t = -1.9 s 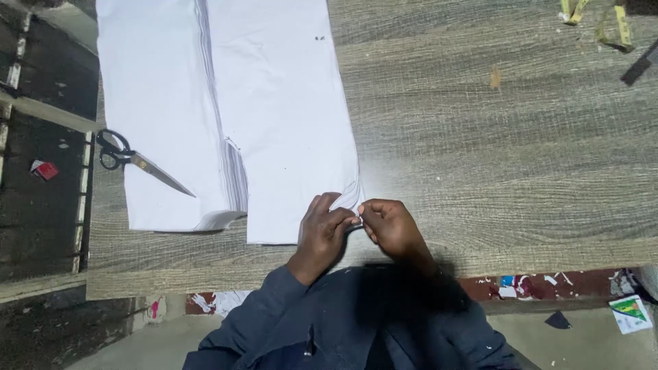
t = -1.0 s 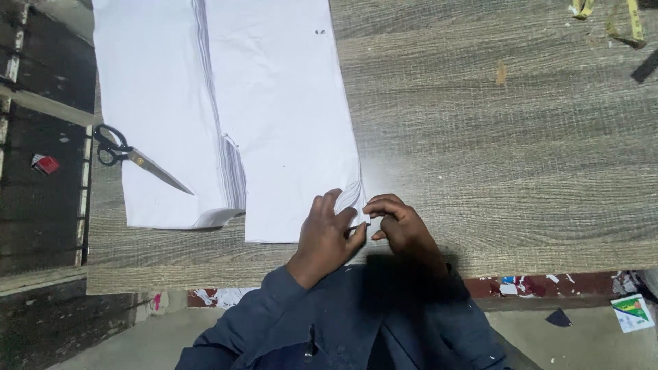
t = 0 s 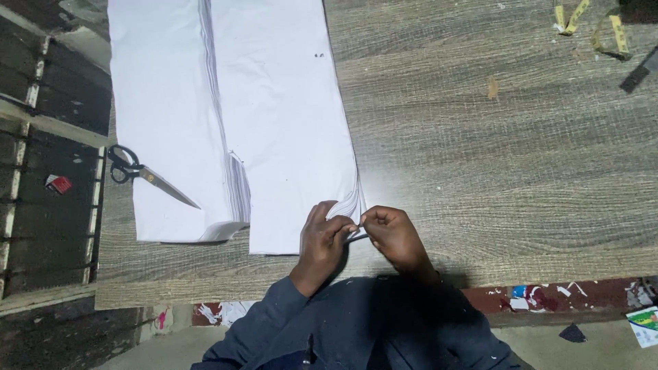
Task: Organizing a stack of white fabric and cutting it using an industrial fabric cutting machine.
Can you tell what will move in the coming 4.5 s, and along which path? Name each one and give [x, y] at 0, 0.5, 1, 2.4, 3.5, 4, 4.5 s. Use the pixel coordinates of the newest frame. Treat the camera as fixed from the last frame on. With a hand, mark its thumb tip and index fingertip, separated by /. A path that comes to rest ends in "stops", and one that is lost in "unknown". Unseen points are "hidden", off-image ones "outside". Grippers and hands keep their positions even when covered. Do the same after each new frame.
left hand: [354, 224]/[351, 230] [343, 218]/[343, 227] [336, 226]/[337, 223] [350, 227]/[347, 227] [361, 231]/[355, 228] [354, 226]/[352, 228] [353, 225]/[349, 230]
right hand: [364, 222]/[358, 225] [368, 222]/[362, 225] [363, 223]/[352, 215] [357, 216]/[356, 234] [389, 236]/[366, 221] [362, 217]/[356, 223] [364, 218]/[361, 227]

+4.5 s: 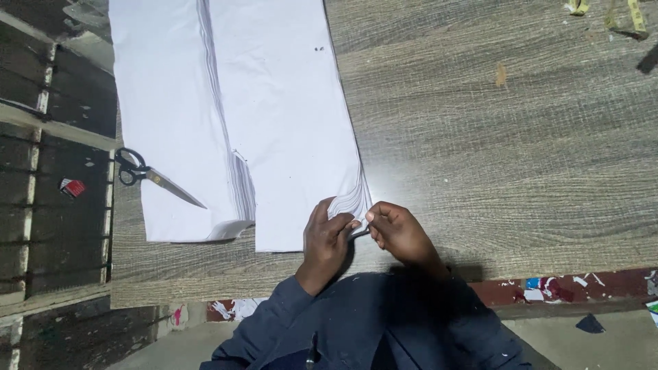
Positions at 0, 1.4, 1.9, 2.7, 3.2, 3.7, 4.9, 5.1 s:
right hand: [368, 214]/[365, 224] [388, 227]/[368, 217] [365, 220]/[362, 225] [373, 219]/[366, 225] [382, 228]/[364, 215] [393, 222]/[378, 211] [393, 234]/[373, 221] [392, 226]/[378, 216]

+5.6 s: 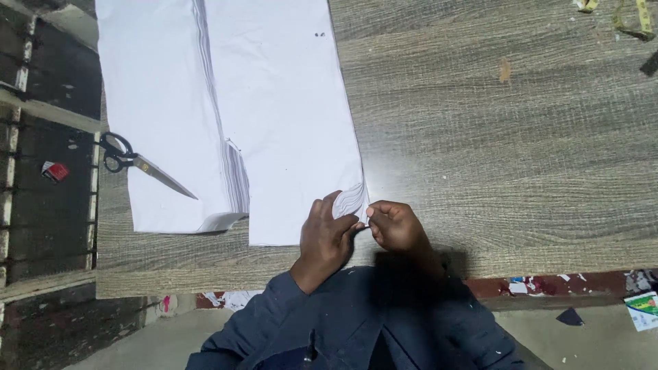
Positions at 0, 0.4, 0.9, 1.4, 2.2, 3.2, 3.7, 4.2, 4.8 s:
stack of white fabric pieces: [283, 107] [281, 105] [283, 105] [285, 105] [289, 107] [306, 104] [265, 114] [277, 108] [278, 102]
left hand: [360, 220]/[355, 225] [362, 230]/[358, 235] [363, 222]/[360, 220] [356, 219]/[357, 221] [359, 219]/[358, 225] [366, 233]/[374, 221] [371, 229]/[369, 216] [361, 228]/[353, 226] [358, 224]/[350, 228]
right hand: [372, 212]/[364, 218] [359, 221]/[349, 220] [388, 227]/[368, 213] [371, 213]/[362, 217] [366, 209]/[363, 223] [399, 229]/[386, 217] [392, 234]/[379, 215] [364, 214]/[359, 222] [363, 214]/[358, 223]

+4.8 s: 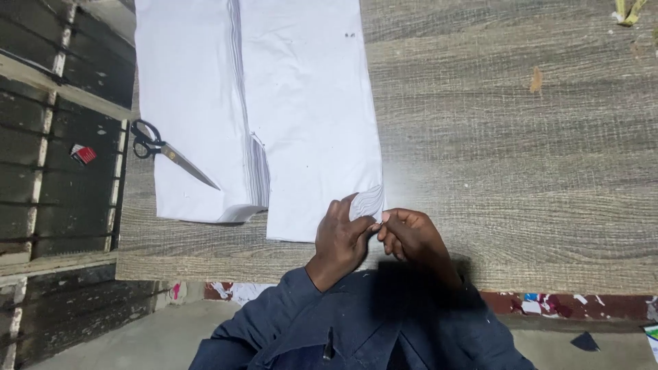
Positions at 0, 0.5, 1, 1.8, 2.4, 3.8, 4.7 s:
left hand: [378, 228]/[369, 231] [380, 235]/[375, 235] [377, 228]/[379, 224] [385, 226]/[382, 228] [386, 229]/[385, 228] [383, 227]/[379, 230] [383, 228]/[379, 234]
right hand: [382, 218]/[377, 227] [385, 224]/[377, 221] [406, 232]/[393, 218] [394, 223]/[388, 227] stops

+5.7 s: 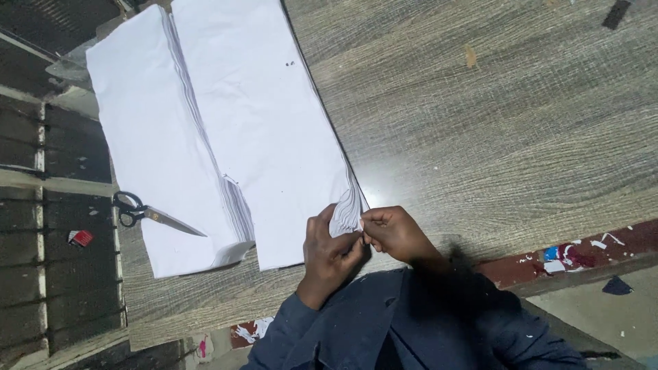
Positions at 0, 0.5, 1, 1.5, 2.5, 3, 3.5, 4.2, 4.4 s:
left hand: [360, 241]/[359, 242] [359, 232]/[356, 229] [359, 227]/[358, 229] [360, 228]/[359, 232] [353, 222]/[353, 224] [365, 241]/[363, 241] [364, 229]/[357, 228] stops
right hand: [363, 224]/[354, 229] [395, 228]/[377, 218] [385, 222]/[374, 220] [372, 219]/[370, 227] [366, 221]/[362, 225] [358, 227]/[350, 227] [388, 227]/[369, 220] [367, 218]/[362, 224] [368, 222]/[364, 224]

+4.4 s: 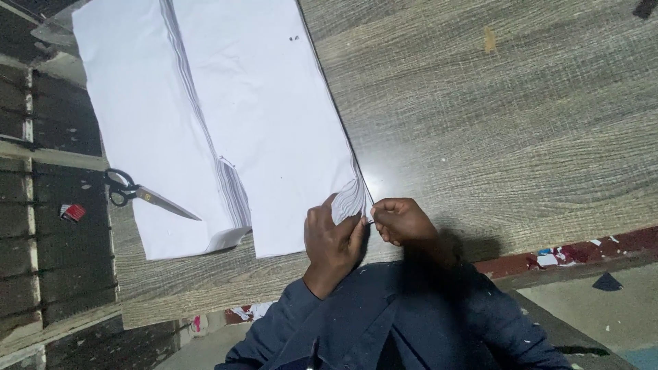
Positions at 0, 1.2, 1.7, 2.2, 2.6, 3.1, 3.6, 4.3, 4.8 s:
left hand: [365, 220]/[361, 222] [365, 215]/[362, 218] [365, 217]/[363, 221] [371, 224]/[367, 222] [373, 259]/[387, 252] [381, 227]/[382, 210] [374, 227]/[362, 211] [339, 217]/[346, 207] [349, 217]/[354, 200]
right hand: [372, 212]/[367, 214] [384, 208]/[377, 209] [379, 208]/[375, 218] [368, 213]/[362, 214] [334, 204]/[341, 214] [384, 207]/[372, 201] [405, 223]/[378, 210] [400, 216]/[384, 211] [392, 206]/[388, 216]

